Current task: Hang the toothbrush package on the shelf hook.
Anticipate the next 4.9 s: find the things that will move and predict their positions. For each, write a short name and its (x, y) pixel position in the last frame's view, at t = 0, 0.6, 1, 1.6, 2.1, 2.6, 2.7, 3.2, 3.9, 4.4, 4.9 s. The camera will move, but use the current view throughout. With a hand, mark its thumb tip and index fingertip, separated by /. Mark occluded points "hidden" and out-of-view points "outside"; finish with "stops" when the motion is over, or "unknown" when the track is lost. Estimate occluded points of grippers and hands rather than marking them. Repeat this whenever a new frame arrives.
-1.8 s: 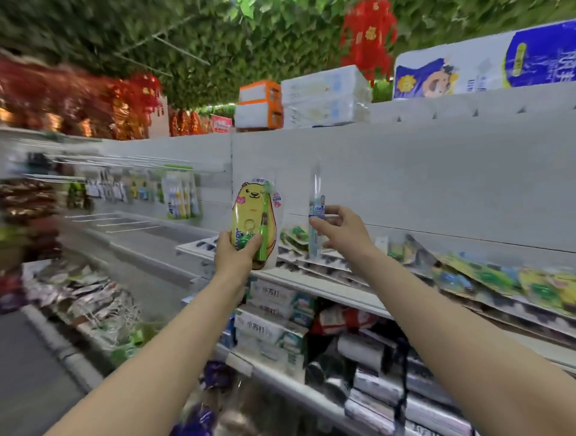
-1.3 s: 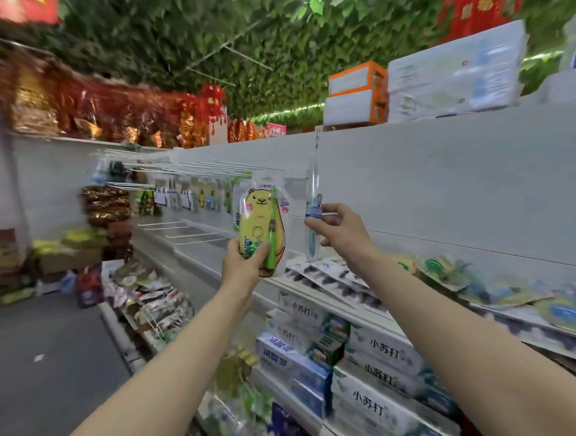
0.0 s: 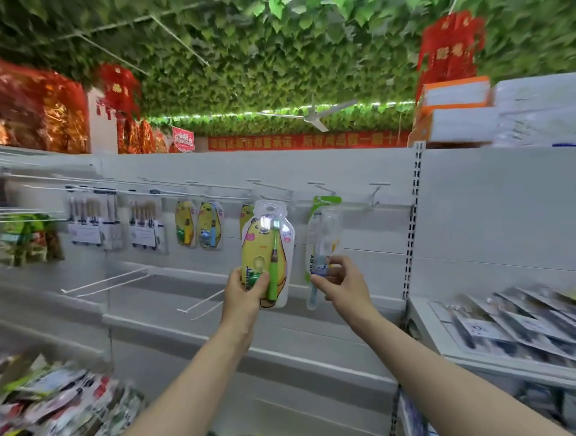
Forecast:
bear-card green toothbrush pack: (266, 254) (228, 251) (216, 251) (215, 253) (228, 247) (238, 238) (237, 239) (209, 249) (195, 233) (223, 230) (241, 227)
slim clear blue toothbrush pack: (320, 261) (266, 249) (261, 248) (266, 249) (276, 243) (286, 238) (286, 239) (285, 229) stops
left hand: (268, 271)/(259, 267) (227, 267)/(220, 262) (215, 268)/(208, 263) (214, 272)/(206, 266) (228, 263)/(223, 257) (237, 253)/(233, 248) (236, 254)/(233, 249) (212, 265)/(209, 258) (194, 247)/(193, 239) (224, 243)/(219, 238) (241, 242)/(236, 239)
right hand: (311, 279)/(323, 265) (260, 259)/(271, 245) (255, 258)/(267, 247) (258, 258)/(270, 251) (271, 251)/(281, 244) (280, 248)/(290, 242) (281, 248)/(292, 243) (218, 228)/(225, 234) (205, 215)/(210, 215) (231, 214)/(237, 215) (247, 214)/(252, 216)

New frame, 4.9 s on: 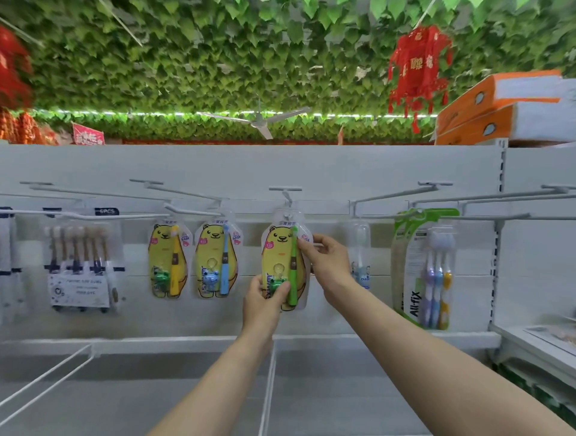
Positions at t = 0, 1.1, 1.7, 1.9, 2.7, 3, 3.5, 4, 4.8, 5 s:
left hand: (288, 285)/(278, 279) (315, 363)/(293, 304) outside outside outside outside outside outside outside outside
right hand: (298, 240)/(301, 241) (395, 346)/(393, 294) unknown

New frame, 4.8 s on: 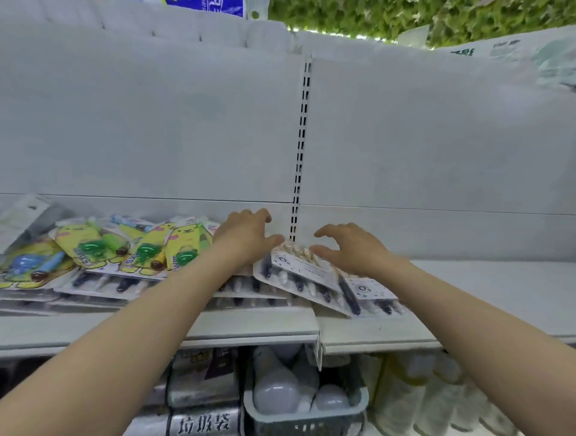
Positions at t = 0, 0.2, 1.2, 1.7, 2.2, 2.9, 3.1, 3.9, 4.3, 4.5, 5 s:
white six-piece toothbrush pack: (301, 274) (301, 274) (297, 274) (301, 266) (302, 258) (259, 203) (207, 201) hidden hidden hidden hidden
white six-piece toothbrush pack: (371, 289) (371, 289) (384, 286) (379, 274) (387, 264) (372, 172) (336, 158) outside hidden hidden hidden
left hand: (285, 235)/(268, 218) (299, 249)/(259, 231) (299, 257)/(258, 234) (304, 250)/(268, 239) (302, 243)/(277, 233) (246, 211)/(218, 196) (186, 213)/(153, 198) unknown
right hand: (311, 245)/(316, 233) (326, 252)/(334, 242) (362, 275)/(393, 264) (375, 255)/(403, 255) (393, 244)/(409, 247) (400, 170)/(404, 174) (362, 157)/(365, 157) outside unknown

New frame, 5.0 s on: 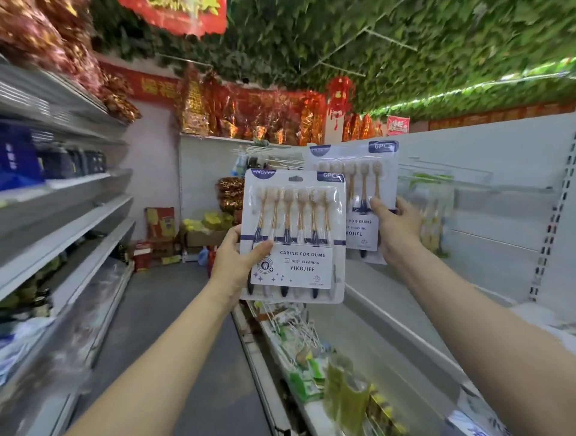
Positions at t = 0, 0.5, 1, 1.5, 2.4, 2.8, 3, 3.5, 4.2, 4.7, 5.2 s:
white six-piece toothbrush pack: (293, 236) (222, 216) (223, 204) (238, 192) (248, 186) (253, 187) (257, 187) (257, 188) (258, 183) (265, 183) (276, 183)
white six-piece toothbrush pack: (355, 200) (268, 197) (261, 193) (266, 186) (270, 182) (277, 183) (281, 183) (281, 183) hidden hidden hidden
left hand: (271, 243)/(258, 229) (208, 220)/(202, 210) (214, 204)/(213, 200) (229, 194)/(230, 189) (242, 188)/(244, 183) (248, 189)/(251, 185) (250, 188)/(255, 184) (252, 190)/(255, 186) (253, 186)/(256, 182) (261, 185)/(262, 180) (273, 187)/(273, 183)
right hand: (371, 199)/(374, 198) (273, 197)/(278, 196) (262, 193)/(266, 193) (266, 186)/(269, 185) (270, 183)/(271, 182) (276, 182)/(279, 182) (280, 182)/(283, 182) (283, 181)/(288, 181) (263, 170)/(267, 168) (271, 170)/(275, 167) (280, 172)/(284, 169)

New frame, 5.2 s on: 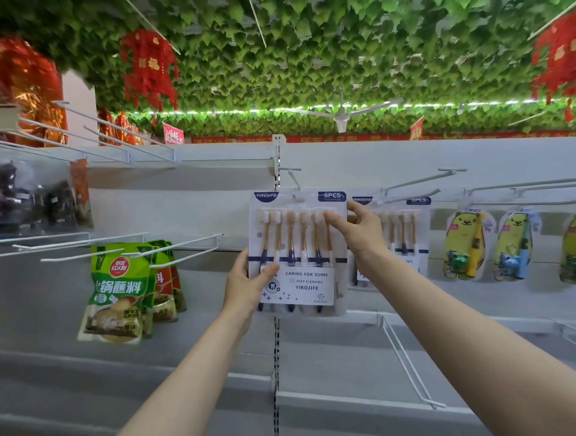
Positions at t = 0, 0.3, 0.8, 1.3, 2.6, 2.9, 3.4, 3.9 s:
left hand: (278, 266)/(269, 250) (280, 264)/(270, 250) (277, 264)/(267, 249) (272, 267)/(246, 249) outside outside outside outside
right hand: (324, 214)/(329, 204) (325, 215)/(330, 204) (324, 214)/(330, 207) (335, 228)/(354, 216) outside outside outside outside

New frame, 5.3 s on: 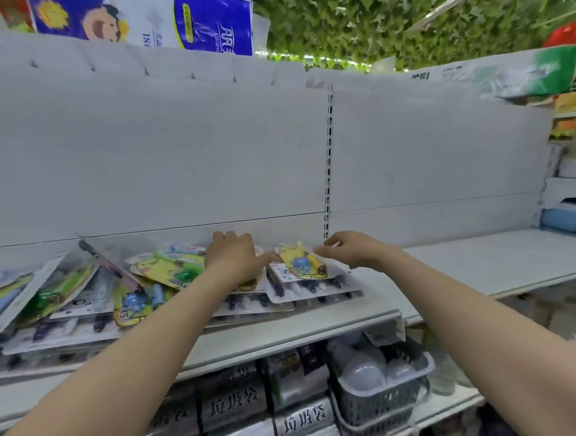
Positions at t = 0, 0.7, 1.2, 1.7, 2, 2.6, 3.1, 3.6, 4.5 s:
bear-card yellow toothbrush pack with green toy: (249, 274) (242, 254) (224, 237) (135, 231) outside hidden hidden hidden hidden
bear-card yellow toothbrush pack with blue toy: (301, 261) (308, 239) (300, 222) (223, 196) (48, 198) hidden hidden hidden hidden
left hand: (277, 252)/(247, 245) (262, 254)/(221, 217) (243, 230)/(208, 227) (157, 228)/(109, 204) outside unknown
right hand: (312, 248)/(327, 245) (304, 245)/(315, 236) (307, 227)/(305, 226) (228, 218)/(234, 211) (60, 232)/(76, 222) unknown

